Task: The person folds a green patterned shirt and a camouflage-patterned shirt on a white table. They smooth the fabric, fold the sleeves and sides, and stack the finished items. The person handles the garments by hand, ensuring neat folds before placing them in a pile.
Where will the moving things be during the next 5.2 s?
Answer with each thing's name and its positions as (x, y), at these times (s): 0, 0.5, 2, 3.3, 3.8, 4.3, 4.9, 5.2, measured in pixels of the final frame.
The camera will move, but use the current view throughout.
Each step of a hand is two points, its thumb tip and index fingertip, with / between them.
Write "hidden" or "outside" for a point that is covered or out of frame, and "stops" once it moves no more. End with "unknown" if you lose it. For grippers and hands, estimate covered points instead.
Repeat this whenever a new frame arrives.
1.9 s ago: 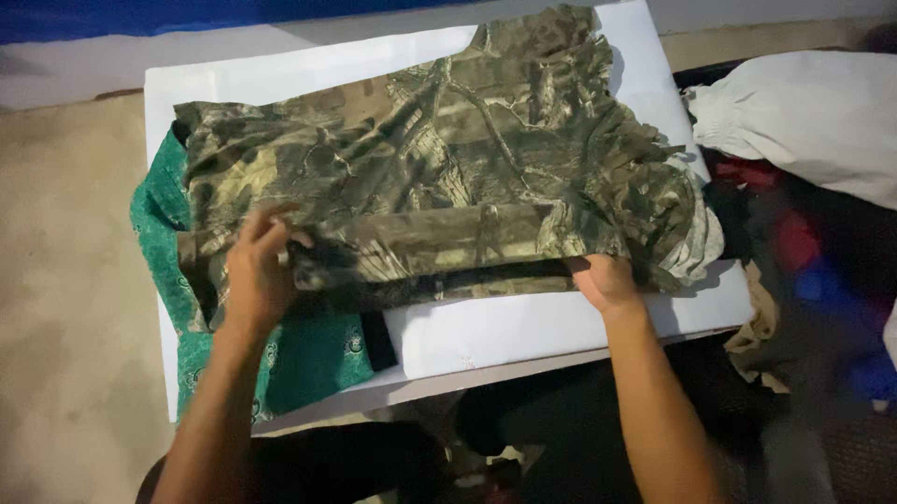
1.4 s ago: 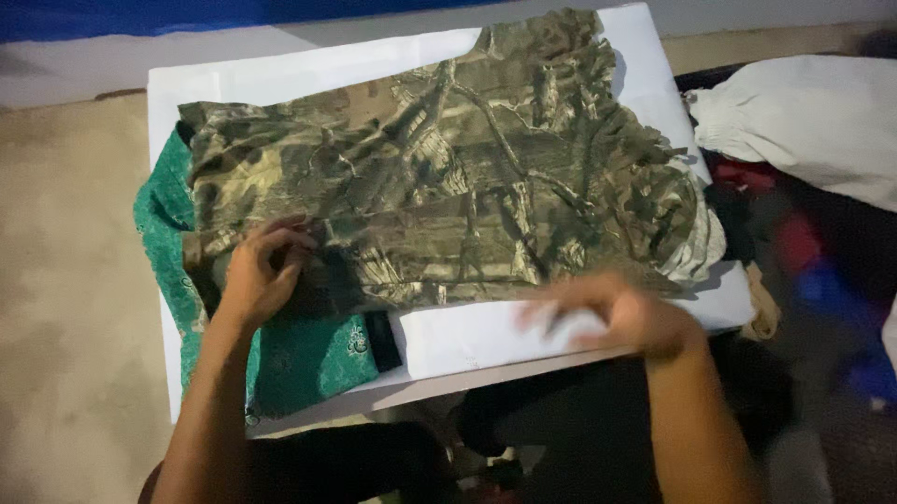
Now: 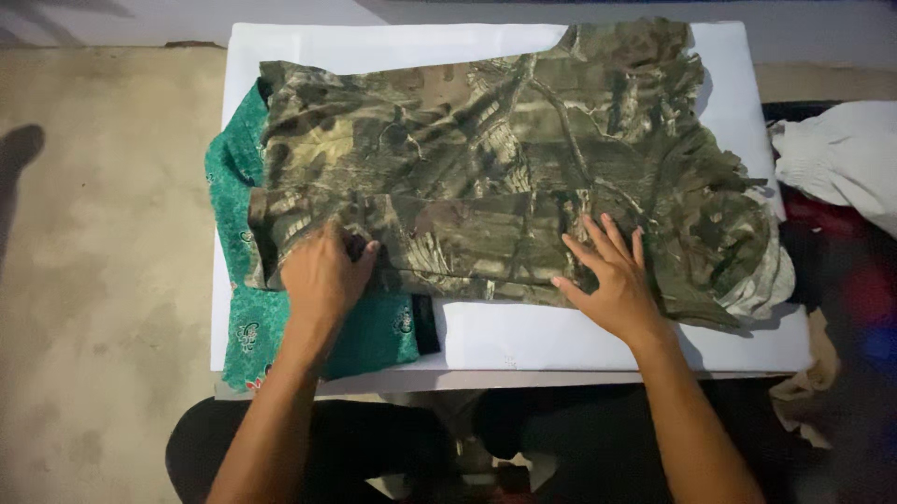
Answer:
camouflage-patterned shirt: (505, 179) (513, 177) (504, 193) (515, 196) (501, 213) (492, 214) (490, 213) (494, 219)
left hand: (373, 247)/(342, 235) (467, 237)/(457, 229) (388, 96)/(375, 75) (299, 92)/(279, 83) (280, 207)/(273, 175) (294, 198)/(284, 181) (266, 148)/(256, 145) (297, 223)/(282, 203)
right hand: (556, 284)/(565, 241) (551, 281)/(569, 226) (543, 88)/(537, 60) (836, 141)/(838, 128) (714, 282)/(733, 254) (659, 203)/(677, 200) (695, 130)/(711, 124) (715, 156)/(724, 150)

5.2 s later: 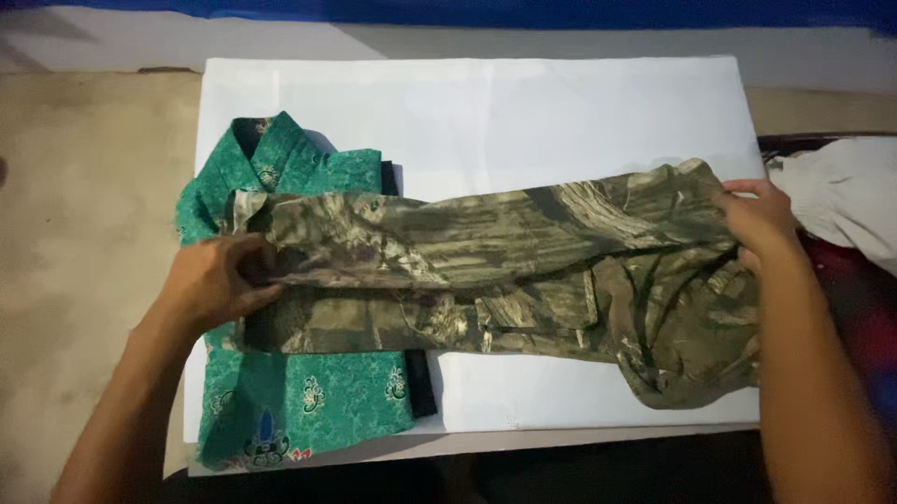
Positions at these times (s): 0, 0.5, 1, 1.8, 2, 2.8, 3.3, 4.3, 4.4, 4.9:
camouflage-patterned shirt: (493, 276) (495, 277) (496, 278) (489, 262) (486, 261) (491, 259) (493, 255) (492, 260) (494, 261) (484, 252)
left hand: (281, 285)/(264, 264) (256, 194)/(247, 192) (271, 203)/(242, 193) (217, 174)/(194, 146) (223, 183)/(195, 153) (412, 254)/(420, 228) (585, 310)/(608, 265) (565, 370)/(581, 333) (560, 369)/(577, 332) (531, 311)/(554, 287)
right hand: (714, 201)/(722, 194) (704, 208)/(711, 196) (708, 205)/(715, 194) (747, 189)/(756, 166) (742, 199)/(754, 183) (586, 302)/(605, 297) (580, 312)/(595, 305) (586, 400)/(593, 372) (594, 390)/(592, 363) (678, 265)/(680, 259)

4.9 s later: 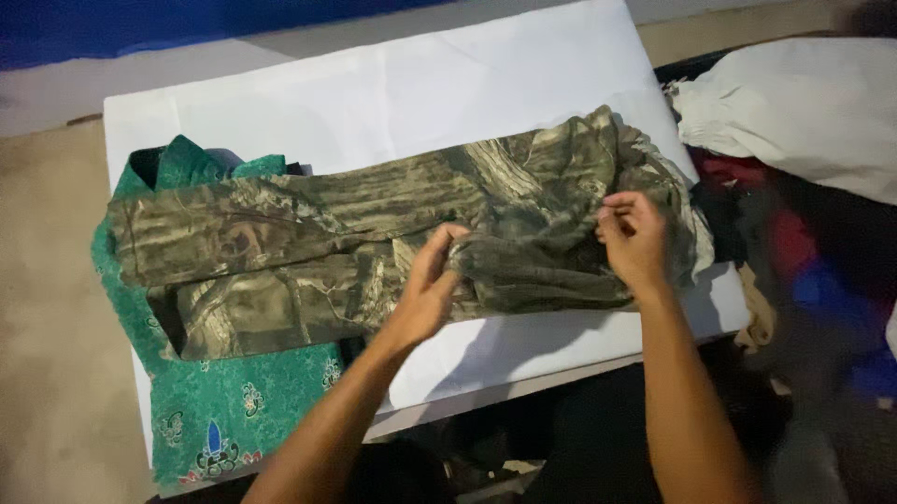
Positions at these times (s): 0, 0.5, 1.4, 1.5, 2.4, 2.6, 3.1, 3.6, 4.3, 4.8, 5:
left hand: (459, 284)/(473, 256) (438, 348)/(434, 309) (387, 318)/(396, 283) (416, 325)/(421, 271) (452, 256)/(447, 253) (340, 219)/(352, 224) (270, 235)/(192, 231) (184, 224)/(155, 217) (262, 250)/(243, 242) (209, 239)/(211, 241) (169, 236)/(172, 229)
right hand: (600, 212)/(603, 205) (557, 259)/(564, 241) (572, 230)/(578, 230) (574, 230)/(581, 229) (452, 119)/(457, 117) (461, 135)/(467, 136) (420, 161)/(436, 159) (429, 214)/(438, 204) (426, 176)/(416, 166) (430, 176)/(450, 168) (448, 177)/(471, 164)

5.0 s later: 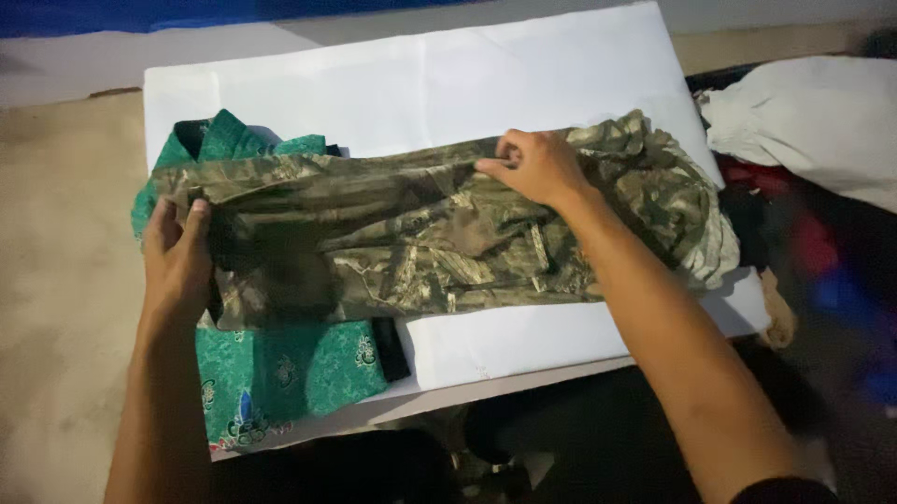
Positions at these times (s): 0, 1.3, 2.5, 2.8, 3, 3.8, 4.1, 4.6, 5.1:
camouflage-patterned shirt: (446, 228) (456, 231) (467, 228) (458, 231) (475, 229) (459, 228) (452, 226) (448, 227) (446, 235)
left hand: (205, 208)/(206, 201) (188, 212)/(191, 201) (405, 177)/(374, 154) (524, 210)/(491, 156) (413, 238)/(395, 207) (231, 301)/(247, 307) (247, 309)/(243, 298) (233, 302)/(248, 304) (270, 303)/(223, 280)
right hand: (482, 170)/(505, 159) (559, 166)/(585, 152) (521, 159)/(526, 153) (534, 151)/(530, 142) (494, 207)/(489, 175) (218, 192)/(226, 159) (222, 181)/(237, 161) (216, 173)/(208, 152) (243, 174)/(203, 164)

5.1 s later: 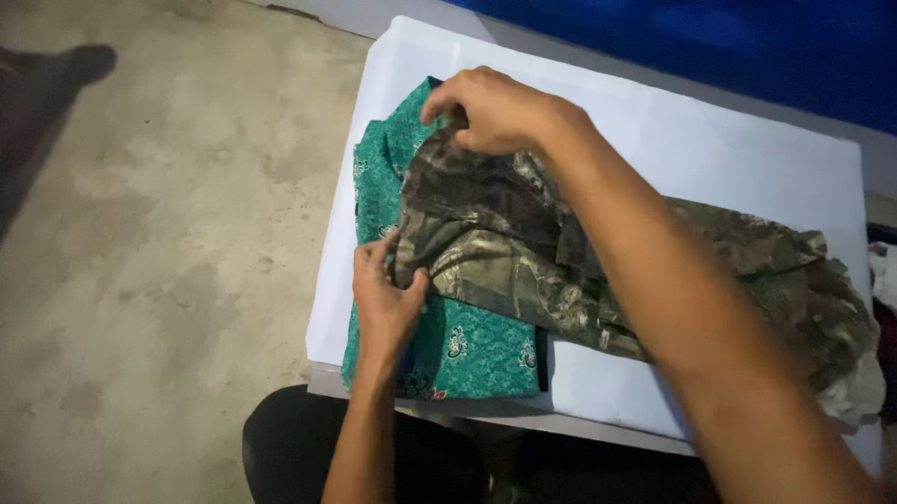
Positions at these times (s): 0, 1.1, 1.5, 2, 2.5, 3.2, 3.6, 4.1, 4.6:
camouflage-patterned shirt: (631, 280) (720, 297) (713, 293) (710, 290) (709, 293) (718, 285) (718, 286) (715, 292) (711, 298)
left hand: (424, 268)/(396, 230) (772, 345)/(782, 320) (795, 349)/(805, 330) (751, 382)/(778, 347) (687, 345)/(690, 339) (667, 359)/(686, 342) (638, 353)/(664, 348) (766, 269)/(773, 232) (786, 250)/(779, 235)
right hand: (460, 145)/(431, 121) (778, 232)/(755, 216) (806, 236)/(784, 217) (813, 249)/(826, 222) (747, 389)/(756, 381) (787, 357)/(786, 328) (746, 386)/(748, 373) (739, 388)/(750, 375) (717, 385)/(738, 378)

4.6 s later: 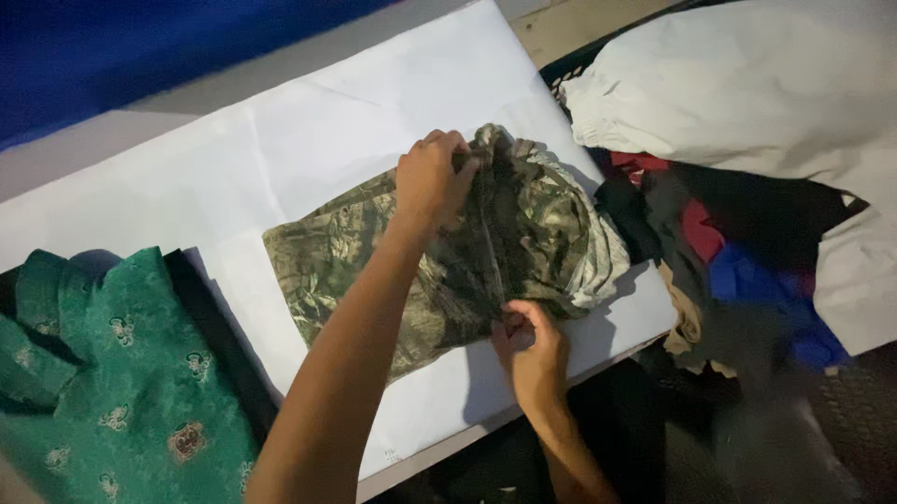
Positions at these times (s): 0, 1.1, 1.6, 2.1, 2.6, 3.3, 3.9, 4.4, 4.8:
camouflage-patterned shirt: (446, 252) (412, 241) (416, 246) (437, 255) (406, 248) (409, 249) (412, 245) (401, 253) (415, 253)
left hand: (476, 167)/(463, 158) (501, 214)/(483, 218) (498, 233)/(481, 214) (540, 267)/(523, 197) (526, 238)/(524, 222) (420, 234)/(405, 193) (413, 315)/(411, 279) (337, 271)/(329, 269) (332, 279)/(335, 265)
right hand: (494, 323)/(507, 304) (502, 277)/(519, 232) (545, 239)/(544, 233) (588, 247)/(591, 221) (511, 267)/(520, 230) (475, 310)/(490, 268) (435, 293)/(431, 281) (510, 261)/(513, 240) (573, 225)/(565, 216)

